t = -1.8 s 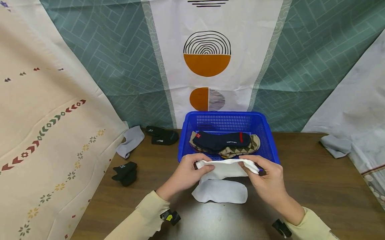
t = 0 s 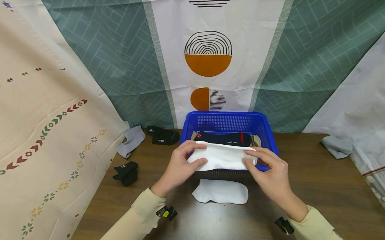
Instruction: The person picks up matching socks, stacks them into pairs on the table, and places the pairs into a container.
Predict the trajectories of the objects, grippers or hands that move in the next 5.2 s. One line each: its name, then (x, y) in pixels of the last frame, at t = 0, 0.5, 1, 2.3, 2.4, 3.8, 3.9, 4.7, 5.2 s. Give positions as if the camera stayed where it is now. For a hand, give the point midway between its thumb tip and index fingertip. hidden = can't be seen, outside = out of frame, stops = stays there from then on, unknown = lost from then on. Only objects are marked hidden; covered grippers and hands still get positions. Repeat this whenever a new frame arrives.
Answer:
white ankle sock: (222, 157) (225, 165) (223, 184) (221, 190) stops
left hand: (204, 154) (206, 165) (207, 182) (204, 191) (204, 191) (203, 189) (203, 189) (201, 185) (203, 185)
right hand: (243, 158) (244, 166) (242, 185) (237, 191) (236, 191) (237, 196) (236, 195) (239, 187) (239, 191)

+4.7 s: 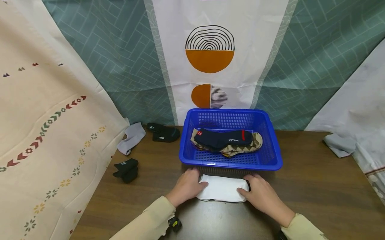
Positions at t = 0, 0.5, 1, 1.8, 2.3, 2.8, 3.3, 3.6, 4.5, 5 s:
white ankle sock: (222, 189) (222, 191) (223, 189) (224, 171) (225, 137) (223, 127) (223, 132) (222, 135) stops
left hand: (201, 183) (203, 184) (204, 180) (203, 165) (205, 132) (207, 126) (208, 132) (207, 134) (204, 141) (207, 133)
right hand: (239, 185) (239, 189) (238, 188) (242, 174) (242, 139) (238, 128) (238, 132) (237, 136) (236, 140) (235, 134)

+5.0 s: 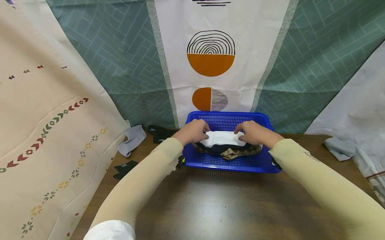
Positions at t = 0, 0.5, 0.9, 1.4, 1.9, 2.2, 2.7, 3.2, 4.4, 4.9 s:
gray sock: (340, 149) (340, 149) (340, 149) (340, 149) (340, 149) (338, 148) (336, 146) (334, 145) (288, 144) (252, 154)
left hand: (208, 135) (206, 139) (210, 167) (211, 185) (208, 185) (206, 184) (205, 186) (205, 187) (209, 186) (218, 179)
right hand: (235, 137) (236, 142) (229, 172) (230, 194) (277, 135) (316, 131) (323, 142) (319, 153) (293, 139) (266, 145)

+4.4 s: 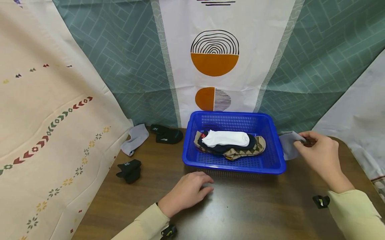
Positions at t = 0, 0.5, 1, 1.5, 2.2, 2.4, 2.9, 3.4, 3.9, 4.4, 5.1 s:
gray sock: (291, 145) (255, 155) (231, 173) (227, 178) (229, 187) (228, 188) (224, 177) (228, 190) (224, 190) (222, 189) (223, 198)
left hand: (212, 186) (221, 179) (228, 177) (225, 171) (225, 172) (227, 175) (224, 172) (226, 184) (218, 182) (202, 181) (197, 187)
right hand: (296, 140) (269, 146) (234, 175) (227, 173) (225, 183) (222, 188) (226, 174) (222, 188) (224, 191) (242, 190) (244, 193)

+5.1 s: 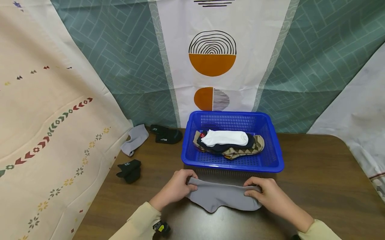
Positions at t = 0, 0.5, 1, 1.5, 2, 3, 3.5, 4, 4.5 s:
gray sock: (222, 196) (221, 189) stops
gray sock: (136, 139) (136, 139) (136, 139) (136, 139) (136, 139) (136, 139) (137, 133) (141, 132) (148, 137)
left hand: (196, 185) (199, 179) (197, 177) (202, 189) (201, 190) (148, 136) (144, 136) (144, 141) (145, 143)
right hand: (243, 191) (243, 185) (243, 182) (239, 192) (240, 194) (254, 186) (249, 189) stops

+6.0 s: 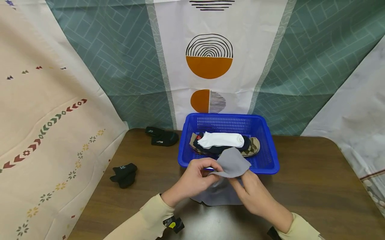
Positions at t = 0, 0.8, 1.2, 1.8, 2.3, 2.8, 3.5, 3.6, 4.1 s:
gray sock: (231, 164) (221, 178) (219, 172) (218, 166) (216, 163) stops
left hand: (220, 175) (226, 174) (216, 164) (200, 156) (188, 147) (181, 149) (191, 153) stops
right hand: (226, 172) (222, 174) (223, 173) (231, 181) (244, 168) (254, 168) (257, 171) (254, 169) (255, 168)

